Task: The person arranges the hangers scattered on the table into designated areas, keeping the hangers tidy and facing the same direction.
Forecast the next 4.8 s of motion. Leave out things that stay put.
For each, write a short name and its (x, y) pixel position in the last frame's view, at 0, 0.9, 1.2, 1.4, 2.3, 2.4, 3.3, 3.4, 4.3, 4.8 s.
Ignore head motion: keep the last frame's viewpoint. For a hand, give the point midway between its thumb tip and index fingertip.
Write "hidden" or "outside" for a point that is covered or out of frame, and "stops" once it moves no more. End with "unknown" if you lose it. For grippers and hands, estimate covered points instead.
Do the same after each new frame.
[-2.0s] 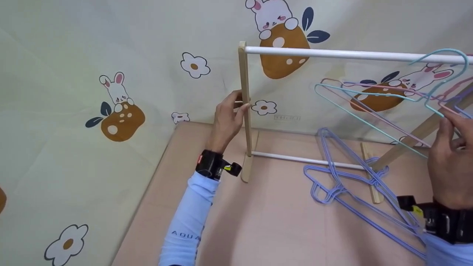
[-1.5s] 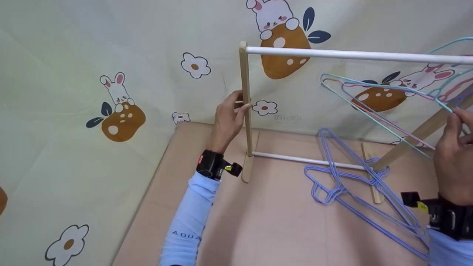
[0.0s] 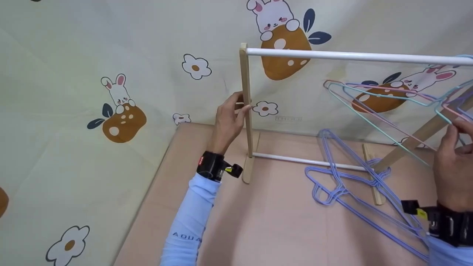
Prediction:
blue wire hanger: (363, 184) (363, 184) (363, 184) (363, 184) (363, 184) (363, 184) (364, 183) (364, 183) (371, 180) (374, 180)
right hand: (457, 126) (408, 145) (391, 155) (383, 163) (353, 193) (350, 195) (351, 197) (351, 197) (368, 188) (376, 183)

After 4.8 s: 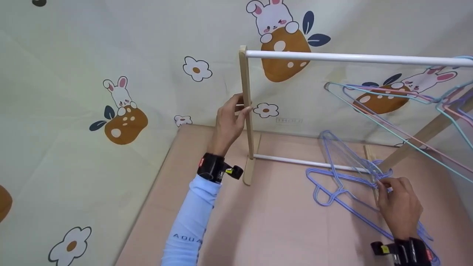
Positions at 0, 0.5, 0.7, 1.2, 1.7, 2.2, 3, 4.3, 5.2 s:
blue wire hanger: (375, 182) (378, 180) (379, 180) (382, 178) (385, 175) (388, 170) (394, 160) (427, 124) (419, 120)
right hand: (377, 185) (387, 180) (390, 178) (396, 174) (402, 173) (409, 167) (418, 159) (456, 125) (440, 115)

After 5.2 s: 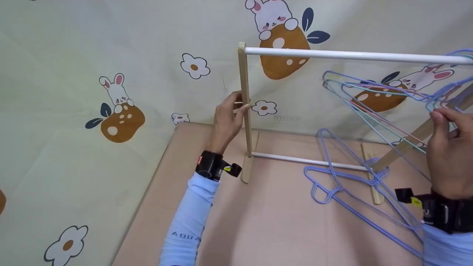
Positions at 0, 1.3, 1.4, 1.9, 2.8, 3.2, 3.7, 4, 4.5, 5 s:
right hand: (438, 112) (394, 140) (387, 144) (359, 174) (354, 195) (351, 197) (350, 199) (350, 199) (353, 197) (357, 196)

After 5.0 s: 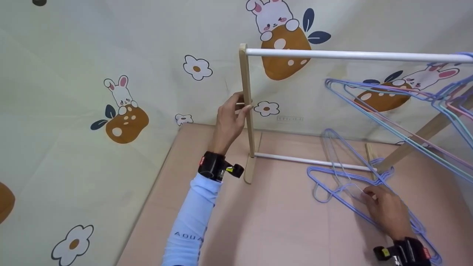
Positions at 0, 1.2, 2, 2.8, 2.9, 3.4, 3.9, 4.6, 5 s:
blue wire hanger: (367, 183) (373, 179) (378, 168) (407, 139) (410, 138) (424, 124) (426, 119) (418, 121) (412, 122)
right hand: (360, 196) (384, 181) (402, 164) (441, 143) (446, 140) (465, 128) outside (460, 119) (447, 122)

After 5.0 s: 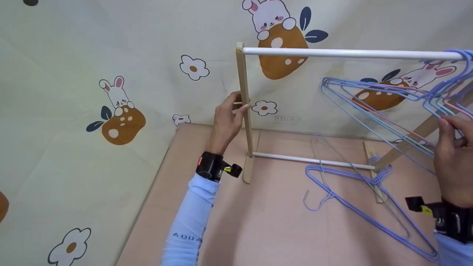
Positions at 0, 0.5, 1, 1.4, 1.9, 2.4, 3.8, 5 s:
right hand: (445, 120) (445, 122) (443, 127) (432, 135) (393, 159) (377, 177) (339, 205) (347, 201)

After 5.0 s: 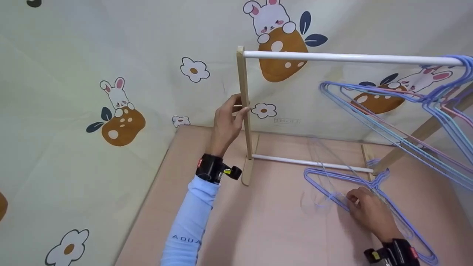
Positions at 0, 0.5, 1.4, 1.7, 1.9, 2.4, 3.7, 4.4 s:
blue wire hanger: (353, 188) (358, 185) (363, 182) (366, 180) (369, 177) (374, 172) (392, 150) (401, 139)
right hand: (345, 203) (353, 194) (370, 181) (376, 177) (380, 174) (388, 167) (416, 145) (427, 138)

